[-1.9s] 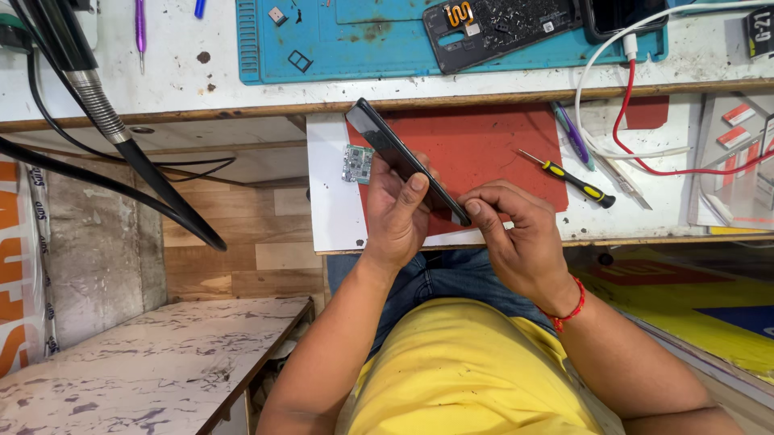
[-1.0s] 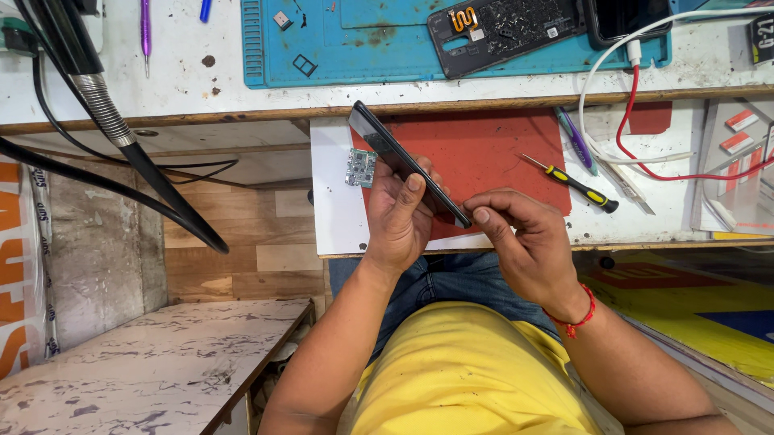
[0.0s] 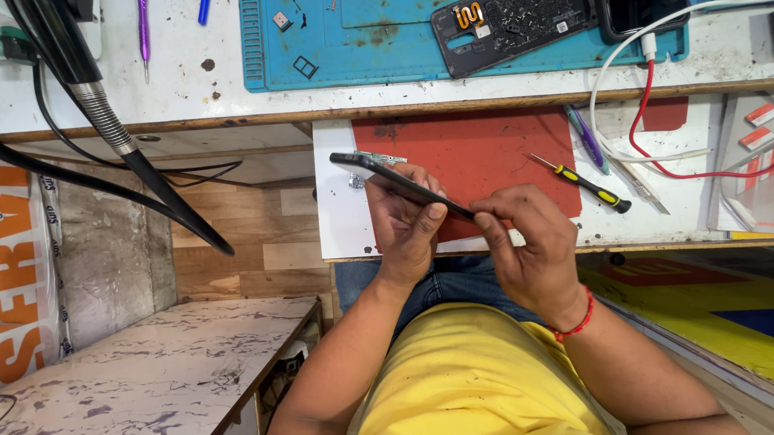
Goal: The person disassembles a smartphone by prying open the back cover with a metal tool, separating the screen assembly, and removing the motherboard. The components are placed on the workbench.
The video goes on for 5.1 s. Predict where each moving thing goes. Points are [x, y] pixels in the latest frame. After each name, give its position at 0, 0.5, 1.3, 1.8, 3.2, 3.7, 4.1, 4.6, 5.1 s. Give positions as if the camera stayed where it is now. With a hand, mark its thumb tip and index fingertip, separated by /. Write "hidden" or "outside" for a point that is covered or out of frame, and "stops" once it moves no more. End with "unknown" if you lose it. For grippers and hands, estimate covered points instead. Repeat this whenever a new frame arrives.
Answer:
black smartphone: [405, 186] [414, 184] [417, 179] [443, 176] [476, 219] [479, 222] stops
left hand: [443, 208]/[404, 172] [444, 202]/[416, 173] [452, 202]/[421, 168] [467, 193]/[447, 162] [482, 215]/[495, 228] [484, 217]/[495, 230] [491, 225]/[497, 235] [493, 228]/[495, 228] [492, 226]/[491, 229]
right hand: [479, 212]/[478, 203] [473, 215]/[467, 207] [478, 211]/[480, 205] [485, 232]/[483, 224] [465, 261]/[465, 262] [464, 258]/[464, 259] [472, 260]/[472, 263] stops

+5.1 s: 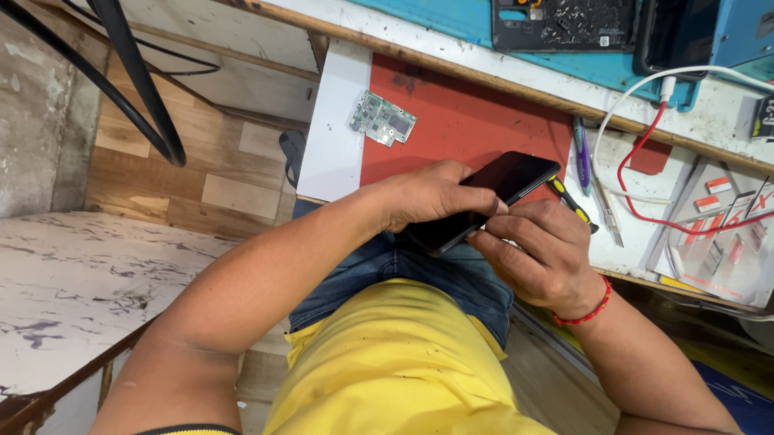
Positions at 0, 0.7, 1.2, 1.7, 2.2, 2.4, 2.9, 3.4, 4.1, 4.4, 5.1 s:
black smartphone: [485, 203] [471, 211] [475, 191] [441, 150] [451, 146] [451, 150] [445, 136] [444, 138] [437, 135] stops
white metal-bladed cutter tool: [607, 211] [607, 211] [607, 211] [607, 211] [607, 211] [673, 250] [636, 251] [544, 223] [542, 250] [538, 249] [524, 258]
left hand: [500, 207]/[489, 214] [510, 219]/[499, 220] [486, 207]/[489, 175] [460, 171]/[446, 142] [473, 181]/[450, 135] [468, 186]/[449, 133] [458, 155]/[443, 132] [452, 151]/[443, 136] [456, 153]/[443, 134] [459, 154]/[444, 132] [462, 148]/[441, 110]
right hand: [472, 234]/[478, 230] [493, 250]/[467, 232] [527, 237]/[524, 226] [487, 213]/[484, 208] [532, 203]/[548, 203] [617, 211]/[628, 213] [652, 273]/[660, 265] [521, 200]/[526, 193] [487, 208]/[521, 207] [488, 202]/[519, 204] [483, 192]/[510, 205]

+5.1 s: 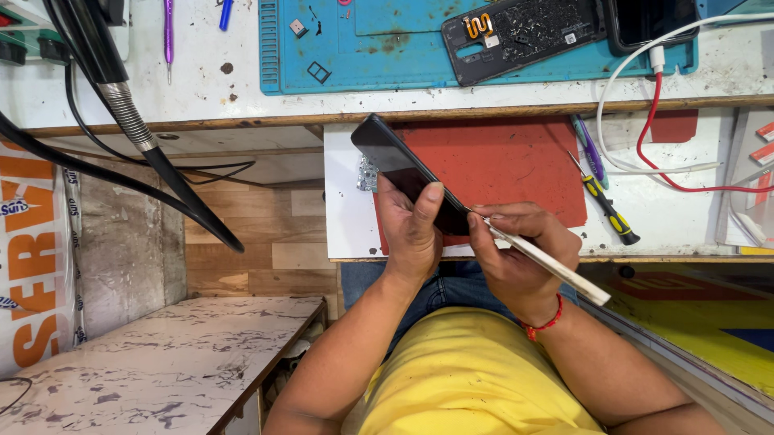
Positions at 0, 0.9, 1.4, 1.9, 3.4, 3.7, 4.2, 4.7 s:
black smartphone: [414, 176] [423, 172] [422, 171] [421, 171] [422, 166] [431, 165] [447, 156] [465, 161]
white metal-bladed cutter tool: [547, 262] [562, 260] [564, 254] [561, 256] [514, 287] [581, 219] [564, 163] [564, 163]
left hand: [438, 186]/[416, 153] [454, 181]/[424, 153] [453, 181]/[423, 153] [454, 180]/[424, 157] [468, 173]/[424, 153] [469, 170]/[427, 152] [492, 174]/[437, 155] [500, 181]/[442, 151]
right hand: [474, 217]/[501, 223] [492, 209]/[518, 215] [491, 208]/[518, 212] [491, 208]/[519, 214] [489, 205]/[497, 221] [509, 190]/[535, 185] [550, 209]/[537, 177] [492, 201]/[496, 200]

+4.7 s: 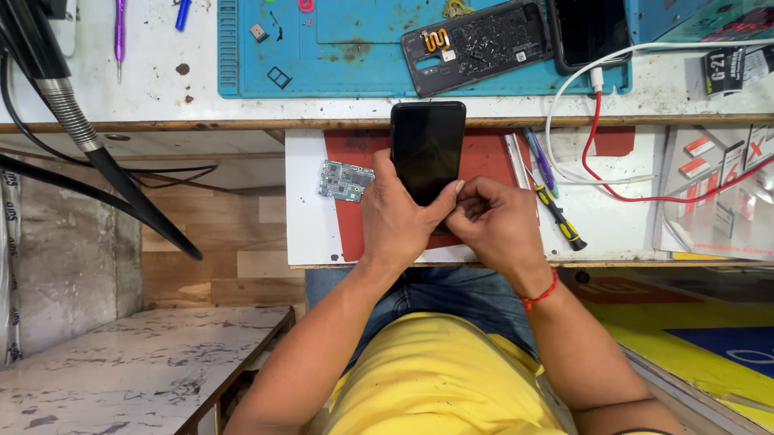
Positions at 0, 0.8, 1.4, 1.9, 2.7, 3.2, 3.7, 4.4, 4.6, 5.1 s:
black smartphone: [427, 163] [424, 160] [418, 156] [410, 162] [395, 181] [410, 208] [426, 203] [414, 195] [389, 192] [348, 180]
small SIM tray with cards: hidden [459, 206] [465, 207] [479, 29] [484, 36] stops
left hand: [460, 182]/[404, 153] [461, 178]/[401, 153] [456, 175]/[398, 151] [451, 180]/[396, 156] [418, 184]/[363, 143] [409, 189]/[414, 172] [431, 176]/[432, 176] [415, 173]/[403, 166] [388, 180]/[370, 156] [328, 158]/[333, 151]
right hand: [454, 202]/[457, 202] [472, 206]/[468, 198] [471, 208]/[465, 203] [487, 25]/[491, 17] [453, 146]/[459, 140] [423, 240]/[438, 245] [428, 233]/[431, 239] [433, 230]/[441, 219] [435, 202]/[424, 197] [421, 205]/[409, 207]

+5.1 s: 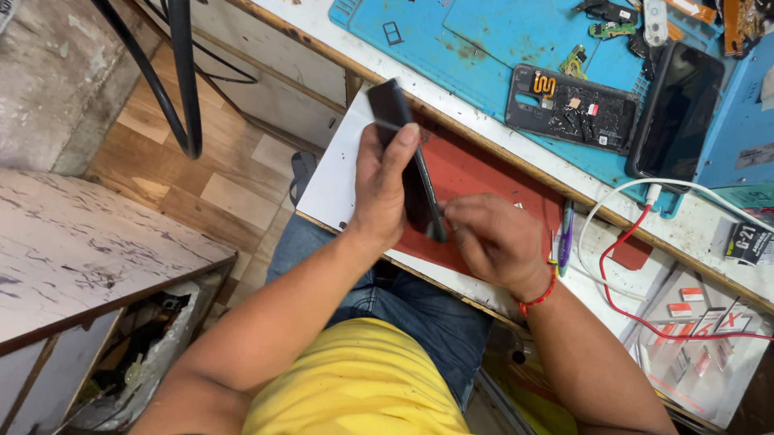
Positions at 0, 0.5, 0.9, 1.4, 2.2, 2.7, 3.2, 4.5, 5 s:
black smartphone: [408, 160] [447, 212] [448, 212] [447, 211] [452, 218] [453, 227] [460, 223] [525, 249] [528, 252]
left hand: [407, 128]/[406, 128] [486, 193]/[477, 203] [485, 192]/[477, 205] [486, 188]/[476, 204] [492, 197]/[472, 201] [494, 196]/[463, 196] [504, 197]/[471, 208] [499, 294]/[566, 237] [504, 309]/[559, 240]
right hand: [456, 221]/[448, 216] [441, 264]/[438, 262] [454, 239]/[445, 253] [438, 251]/[437, 255] [439, 253]/[437, 263] [450, 228]/[497, 217] [475, 225]/[533, 195] [519, 281]/[567, 248] [512, 252]/[588, 254]

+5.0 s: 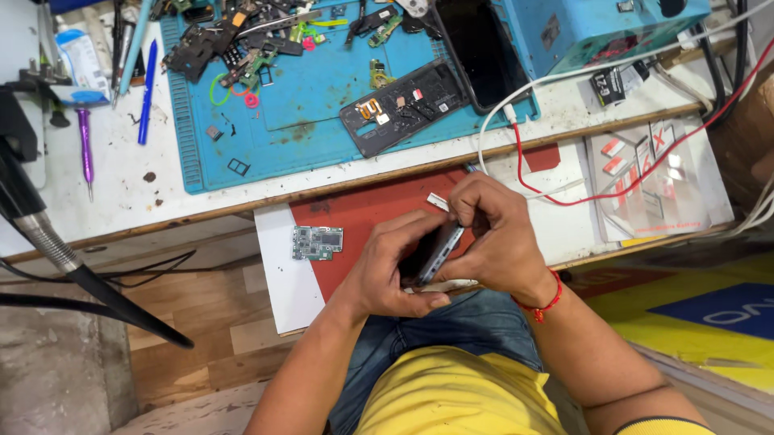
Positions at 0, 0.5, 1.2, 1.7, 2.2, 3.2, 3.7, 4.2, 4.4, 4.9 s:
black smartphone: [433, 251] [418, 253] [414, 253] [398, 242] [374, 240] [403, 282] [399, 262] [401, 264] [402, 261] [399, 258]
left hand: [448, 306]/[452, 217] [393, 275]/[420, 210] [390, 251]/[418, 201] [380, 235]/[424, 215] [338, 230]/[383, 202] [380, 314]/[413, 272] [437, 302]/[371, 228] [445, 299]/[368, 232] stops
right hand: [421, 263]/[467, 223] [414, 266]/[442, 234] [408, 266]/[441, 240] [404, 255]/[428, 239] [399, 249]/[423, 232] [436, 251]/[392, 219] [448, 325]/[424, 275] [459, 321]/[428, 272] [466, 318]/[428, 268] [452, 318]/[436, 285]

